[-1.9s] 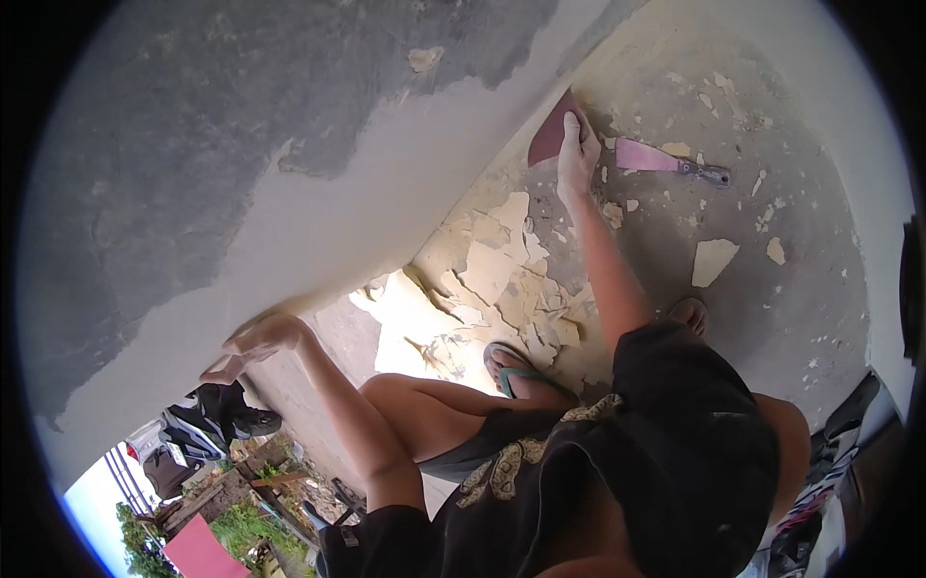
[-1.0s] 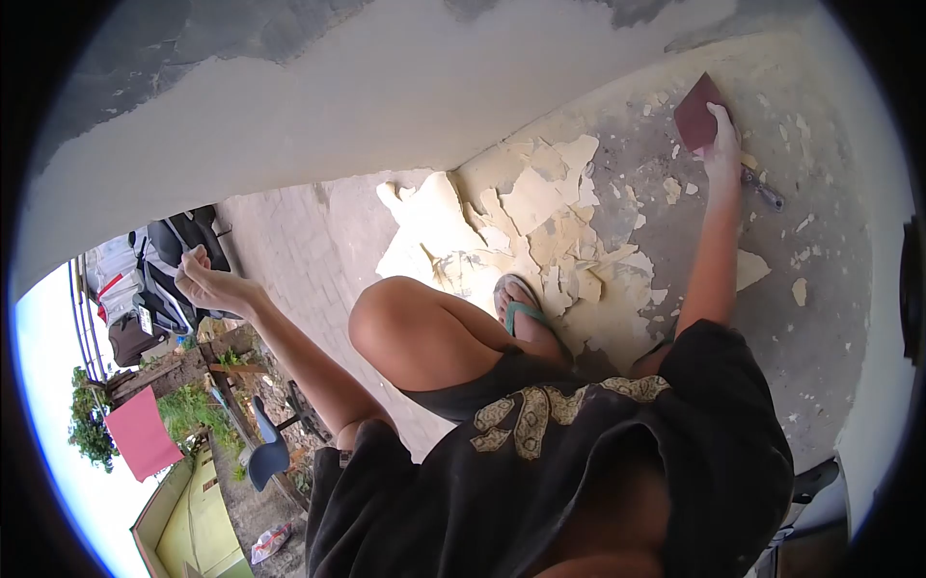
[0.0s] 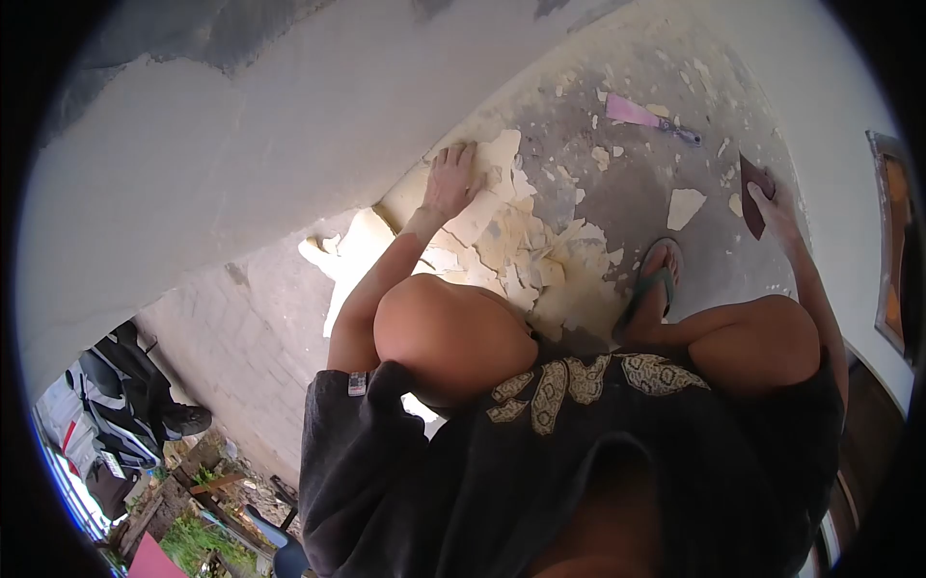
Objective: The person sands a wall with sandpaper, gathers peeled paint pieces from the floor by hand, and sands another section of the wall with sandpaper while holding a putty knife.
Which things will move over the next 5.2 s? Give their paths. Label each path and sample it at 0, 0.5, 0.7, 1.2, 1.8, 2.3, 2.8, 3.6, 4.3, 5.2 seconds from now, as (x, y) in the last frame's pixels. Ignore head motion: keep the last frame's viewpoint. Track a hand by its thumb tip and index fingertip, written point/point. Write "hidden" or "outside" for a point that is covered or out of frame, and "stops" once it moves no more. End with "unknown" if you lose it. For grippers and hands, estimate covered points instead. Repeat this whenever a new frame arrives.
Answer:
dark red sandpaper sheet: (752, 195) (681, 178) (677, 148) (622, 149) (631, 178) (635, 170) (641, 173) (674, 206) (633, 169) (602, 166)
pile of large peeled paint sheets: (463, 238) (463, 238) (463, 238) (463, 238) (463, 238) (463, 238) (482, 294) (479, 299) (445, 315) (456, 307)
left hand: (482, 176)/(473, 142) (469, 202)/(463, 174) (466, 237)/(464, 224) (407, 396)/(408, 389) (418, 288)/(390, 251) (601, 318)/(616, 281) (605, 304)/(613, 276) (575, 341)/(570, 337) (406, 350)/(382, 332) (479, 289)/(447, 289)
right hand: (749, 183)/(750, 168) (680, 171)/(676, 156) (676, 146)/(670, 132) (620, 145)/(611, 131) (629, 169)/(623, 158) (633, 165)/(628, 152) (641, 168)/(637, 154) (678, 199)/(674, 186) (636, 163)/(630, 151) (606, 160)/(599, 148)

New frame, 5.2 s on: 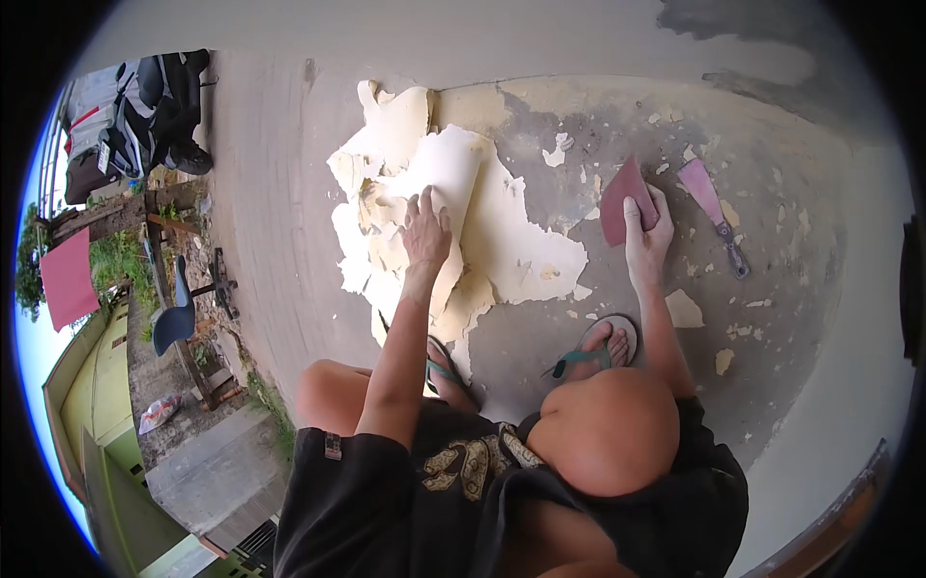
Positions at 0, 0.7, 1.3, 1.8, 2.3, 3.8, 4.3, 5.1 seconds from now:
dark red sandpaper sheet: (625, 201) (653, 198) (661, 216) (634, 210) (628, 217) (608, 235) (601, 235) (615, 238)
pile of large peeled paint sheets: (427, 217) (441, 216) (424, 206) (391, 224) (389, 217) (377, 265) (379, 281) (365, 283)
left hand: (448, 213)/(425, 194) (534, 251)/(546, 226) (407, 269)/(421, 264) (369, 244)/(378, 240) (438, 260)/(391, 243) (458, 354)/(438, 346) (362, 280)/(343, 268) (341, 243)/(339, 235)
right hand: (631, 197)/(637, 186) (657, 194)/(662, 183) (663, 214)/(670, 204) (639, 207)/(644, 195) (634, 215)/(641, 202) (614, 229)/(619, 216) (605, 232)/(612, 218) (618, 237)/(625, 223)

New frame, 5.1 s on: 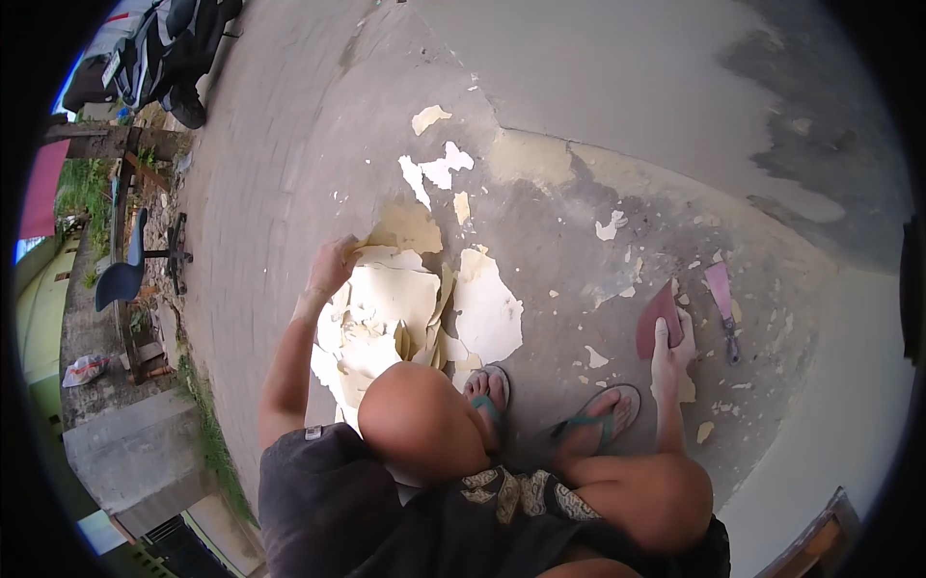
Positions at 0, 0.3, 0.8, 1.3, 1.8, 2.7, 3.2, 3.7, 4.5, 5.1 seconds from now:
dark red sandpaper sheet: (657, 321) (634, 318) (625, 332) (637, 340) (624, 339) (623, 337) (621, 335) (620, 333) (618, 335) (612, 326)
pile of large peeled paint sheets: (383, 311) (375, 335) (379, 335) (386, 330) stops
large white paint flake: (486, 306) (486, 306) (486, 306) (486, 306) (486, 306) (486, 306) (486, 306) (487, 334) (392, 267) (370, 325)
left hand: (358, 257)/(358, 247) (354, 375)/(352, 371) (349, 306)/(350, 307) (428, 275)/(398, 239) (427, 277)/(396, 244) (477, 291)/(474, 280) (472, 296)/(468, 266) (454, 314)/(462, 298) (382, 287)/(385, 269) (362, 260)/(357, 258)
right hand: (662, 321)/(667, 310) (640, 315)/(645, 303) (629, 329)/(634, 317) (639, 340)/(646, 328) (627, 335)/(632, 324) (628, 335)/(635, 322) (626, 333)/(632, 321) (625, 334)/(631, 320) (625, 332)/(631, 320) (619, 324)/(625, 311)

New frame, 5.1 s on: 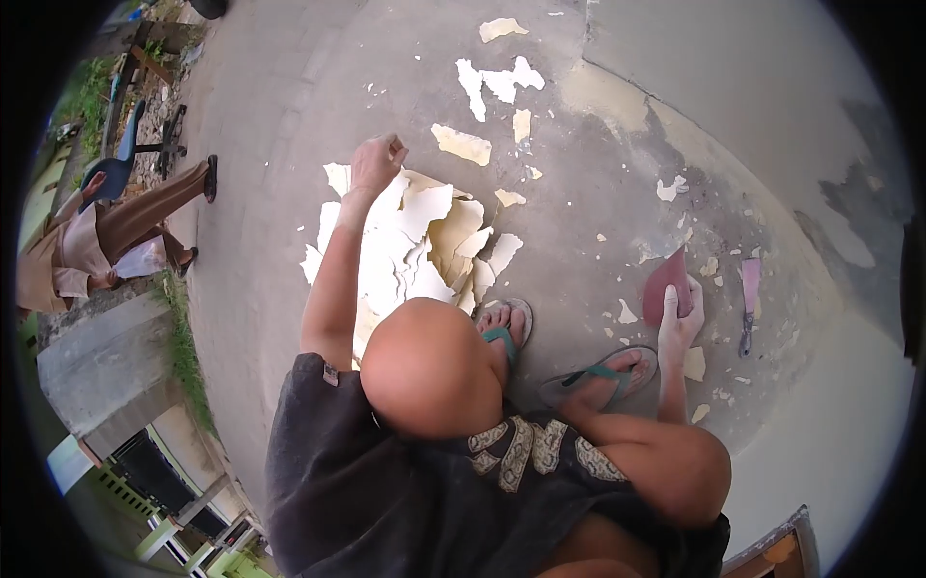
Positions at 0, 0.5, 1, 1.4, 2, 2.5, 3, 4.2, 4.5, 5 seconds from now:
dark red sandpaper sheet: (664, 286) (672, 295) (667, 283) (667, 281) (667, 278) (666, 281) (672, 288) (674, 319) (696, 363) (693, 357)
bunch of small cream paint flakes: (462, 143) (463, 143) (464, 143) (484, 96) (519, 89) (501, 67) (498, 48) (532, 137) (532, 139) (525, 140)
left hand: (400, 157)/(395, 154) (454, 155)/(457, 128) (454, 149)/(452, 132) (474, 90)/(476, 83) (509, 86)/(509, 81) (496, 60)/(500, 49) (494, 39)/(498, 32) (528, 139)/(528, 109) stops
right hand: (673, 287)/(679, 276) (680, 294)/(685, 285) (674, 282)/(679, 273) (674, 279)/(679, 270) (675, 276)/(679, 268) (674, 280)/(678, 273) (678, 288)/(683, 280) (685, 324)/(687, 317) (701, 377)/(708, 374) (688, 371)/(708, 369)

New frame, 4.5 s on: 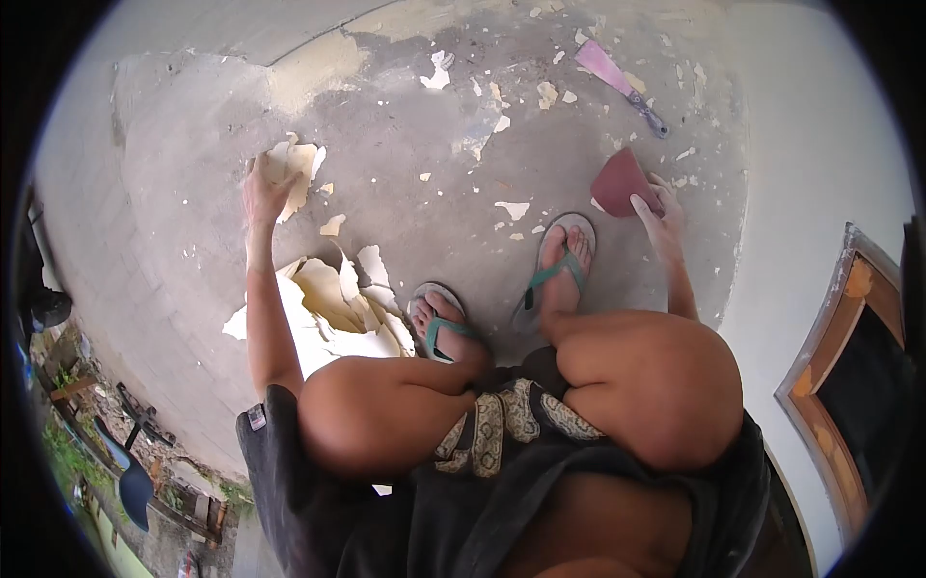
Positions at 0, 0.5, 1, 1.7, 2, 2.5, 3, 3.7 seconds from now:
dark red sandpaper sheet: (622, 184) (616, 181) (618, 187) (667, 166) stops
bunch of small cream paint flakes: (295, 171) (294, 176) (355, 167) (450, 213) (452, 208) (492, 224) (451, 220) (453, 231)
four-sided cream paint flake: (612, 187) (612, 187) (612, 187) (612, 187) (605, 199) (476, 218) (434, 220) (438, 232)
small yellowish paint chip: (674, 216) (674, 216) (674, 216) (674, 216) (674, 216) (674, 216) (673, 214) (645, 192)
left hand: (296, 173)/(272, 152) (297, 175)/(272, 155) (333, 163)/(334, 150) (438, 207)/(433, 187) (438, 200)/(430, 180) (485, 223)/(474, 189) (438, 209)/(433, 195) (446, 226)/(436, 206)
right hand: (638, 194)/(643, 184) (620, 200)/(639, 180) (615, 210)/(635, 184) (655, 194)/(689, 172) (610, 204)/(618, 177) (622, 196)/(636, 172) (674, 218)/(681, 209) (638, 199)/(641, 193)

